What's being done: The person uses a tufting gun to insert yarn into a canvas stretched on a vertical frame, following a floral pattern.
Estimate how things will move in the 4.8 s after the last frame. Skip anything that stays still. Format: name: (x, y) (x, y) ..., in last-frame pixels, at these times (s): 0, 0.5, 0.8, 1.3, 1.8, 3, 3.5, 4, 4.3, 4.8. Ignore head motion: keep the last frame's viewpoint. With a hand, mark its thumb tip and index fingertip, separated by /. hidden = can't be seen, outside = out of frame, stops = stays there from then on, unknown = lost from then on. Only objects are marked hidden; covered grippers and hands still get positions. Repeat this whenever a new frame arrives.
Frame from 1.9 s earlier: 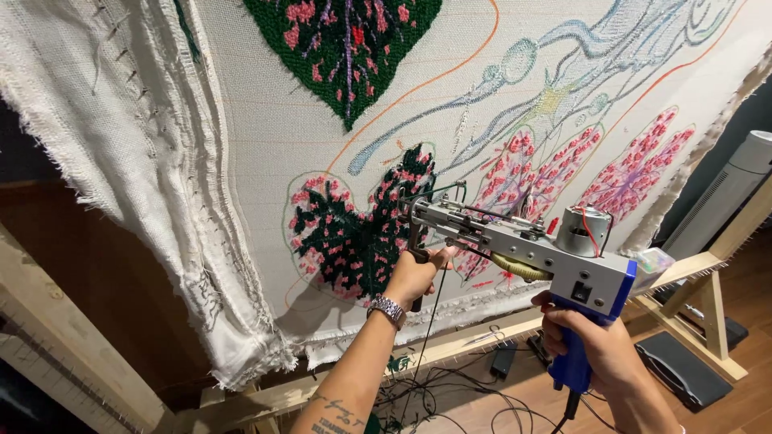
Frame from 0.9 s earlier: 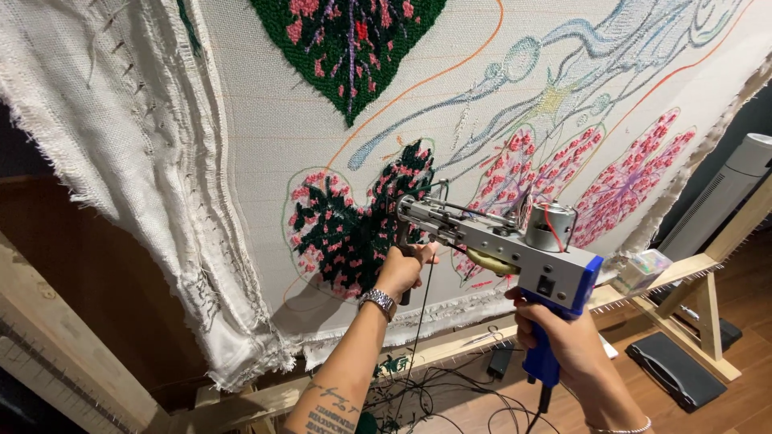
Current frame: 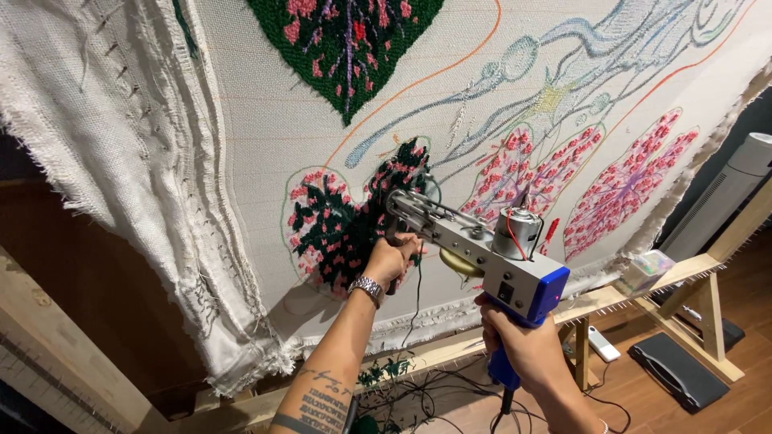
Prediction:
silver and blue tufting gun: (482, 254) (524, 266) (551, 271) (560, 268) (545, 265) (479, 253) (488, 254) (539, 265) (553, 264) (561, 260)
left hand: (418, 238)/(419, 242) (440, 260)/(441, 256) (458, 261)/(466, 264) (459, 255)/(468, 254) (454, 260)/(461, 266) (420, 232)/(423, 240) (426, 233)/(430, 238) (455, 253)/(462, 254) (467, 252)/(456, 236) (468, 269)/(460, 274)
right hand: (486, 310)/(481, 304) (537, 319)/(527, 302) (568, 333)/(554, 320) (574, 330)/(555, 318) (558, 327)/(537, 309) (484, 307)/(478, 301) (496, 307)/(486, 301) (553, 323)/(537, 300) (569, 329)/(543, 303) (580, 326)/(550, 299)

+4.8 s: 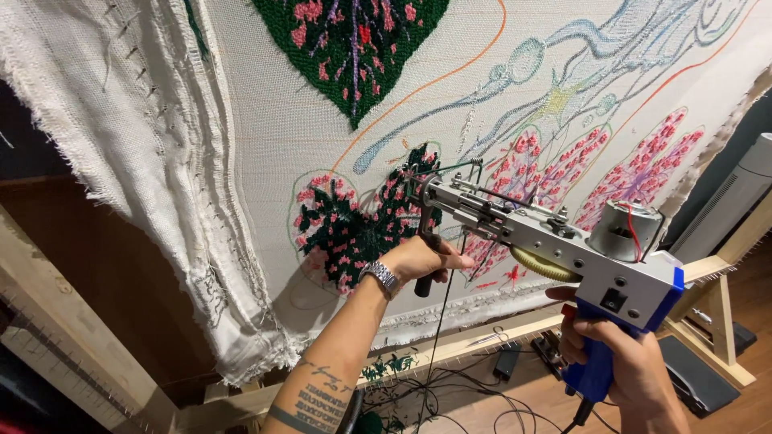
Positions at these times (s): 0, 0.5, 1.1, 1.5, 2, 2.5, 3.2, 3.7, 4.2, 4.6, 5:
silver and blue tufting gun: (564, 257) (542, 260) (531, 253) (490, 250) (494, 253) (535, 257) (575, 265) (554, 260) (549, 258) (522, 246) (516, 246)
left hand: (471, 264)/(463, 269) (459, 261)/(467, 269) (456, 250)/(461, 258) (432, 232)/(435, 239) (430, 232)/(433, 234) (438, 258)/(452, 249) (479, 259)/(479, 267) (462, 261)/(470, 270) (465, 261)/(469, 268) (452, 239)/(455, 245) (447, 237)/(452, 239)
right hand: (582, 323)/(552, 295) (561, 321)/(535, 300) (543, 314)/(523, 294) (495, 303)/(489, 294) (503, 309)/(493, 301) (547, 317)/(531, 295) (599, 332)/(574, 314) (575, 326)/(548, 305) (569, 321)/(542, 303) (535, 302)/(523, 289) (531, 301)/(523, 290)

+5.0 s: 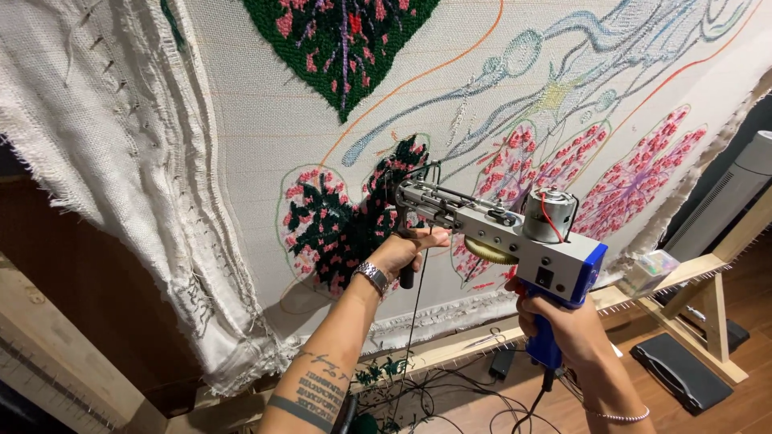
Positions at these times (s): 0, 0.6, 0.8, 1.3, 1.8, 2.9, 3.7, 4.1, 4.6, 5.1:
silver and blue tufting gun: (510, 244) (518, 246) (512, 249) (550, 252) (573, 257) (540, 245) (531, 239) (546, 247) (575, 255) (585, 259)
left hand: (441, 234)/(446, 236) (443, 236)/(444, 238) (441, 237)/(440, 243) (461, 246)/(467, 252) (474, 256)/(480, 262) (458, 238)/(463, 244) (449, 231)/(447, 247) (451, 246)/(458, 246) (467, 255)/(473, 250) (391, 210)/(380, 200)
right hand: (525, 299)/(518, 288) (531, 306)/(515, 286) (528, 304)/(517, 291) (571, 314)/(545, 291) (605, 325)/(569, 304) (561, 304)/(539, 285) (551, 299)/(537, 288) (570, 307)/(540, 280) (603, 322)/(576, 295) (613, 329)/(584, 306)

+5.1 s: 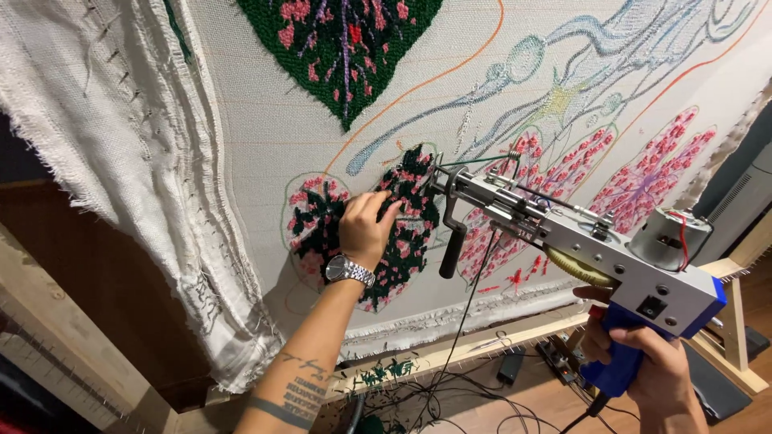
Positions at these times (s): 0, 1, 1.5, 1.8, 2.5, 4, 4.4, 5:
silver and blue tufting gun: (596, 259) (569, 267) (555, 265) (550, 261) (544, 253) (525, 246) (530, 241) (574, 260)
left hand: (397, 204)/(386, 194) (392, 194)/(390, 189) (389, 215)/(387, 210) (392, 225)/(390, 219) (451, 255)/(455, 259) (453, 246)/(447, 244) (446, 241)/(445, 234) (474, 258)/(477, 247)
right hand: (622, 332)/(593, 308) (599, 340)/(573, 322) (582, 335)/(552, 308) (578, 331)/(550, 307) (570, 321)/(545, 294) (539, 309)/(522, 294) (545, 306)/(526, 290) (607, 334)/(572, 309)

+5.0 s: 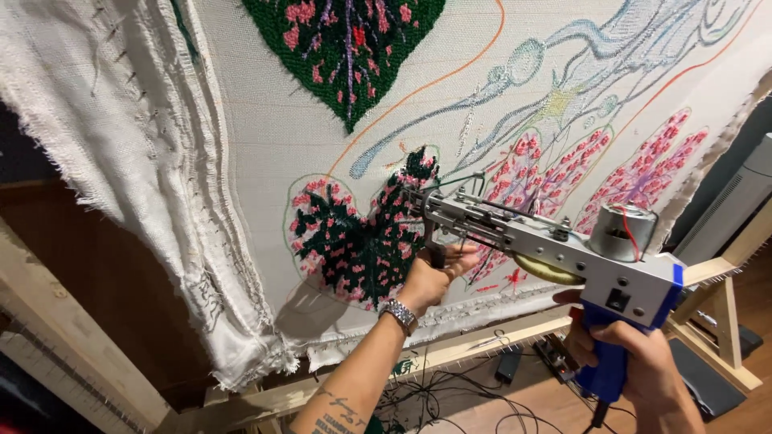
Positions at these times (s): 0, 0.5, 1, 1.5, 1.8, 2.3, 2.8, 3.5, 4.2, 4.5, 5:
silver and blue tufting gun: (569, 263) (603, 271) (598, 268) (610, 268) (600, 268) (583, 268) (570, 260) (538, 248) (525, 249) (529, 249) (535, 244)
left hand: (472, 261)/(474, 251) (488, 261)/(492, 261) (477, 255)/(478, 249) (408, 196)/(418, 194) (423, 219)/(419, 217) (462, 260)/(470, 247) (473, 255)/(478, 259) (464, 245)/(463, 250) (456, 241)/(451, 240) (457, 242)/(453, 241) (456, 238)/(452, 232)
right hand: (603, 335)/(569, 310) (641, 351)/(610, 324) (628, 341)/(590, 314) (637, 345)/(596, 312) (628, 347)/(590, 316) (614, 340)/(579, 314) (598, 328)/(562, 302) (554, 310)/(536, 292) (537, 308)/(525, 296) (542, 312)/(527, 298) (548, 312)/(531, 299)

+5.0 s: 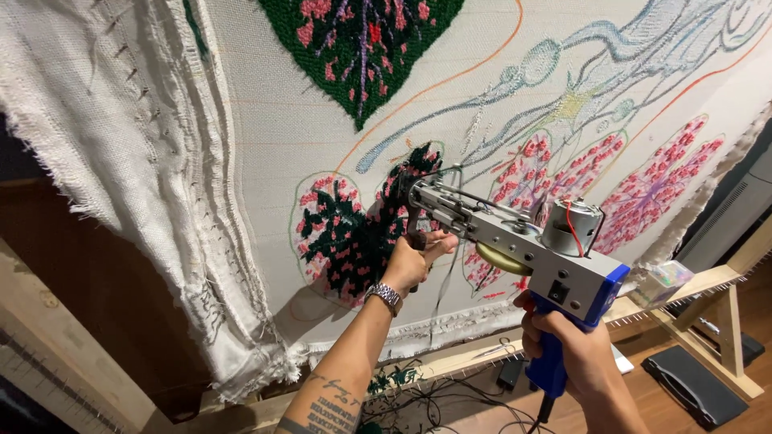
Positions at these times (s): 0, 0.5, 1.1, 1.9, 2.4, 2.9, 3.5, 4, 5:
silver and blue tufting gun: (526, 252) (549, 264) (598, 285) (583, 279) (583, 281) (586, 281) (575, 276) (564, 269) (521, 258)
left hand: (448, 246)/(444, 240) (452, 263)/(464, 246) (490, 275)/(489, 275) (480, 266)/(477, 277) (478, 281)/(479, 287) (482, 277)/(481, 277) (475, 273)/(474, 282) (476, 269)/(470, 273) (453, 248)/(450, 248)
right hand: (539, 320)/(523, 307) (571, 332)/(545, 303) (627, 364)/(591, 337) (612, 353)/(577, 334) (615, 356)/(582, 336) (616, 357)/(583, 337) (606, 349)/(576, 333) (590, 339)/(555, 318) (534, 322)/(518, 310)

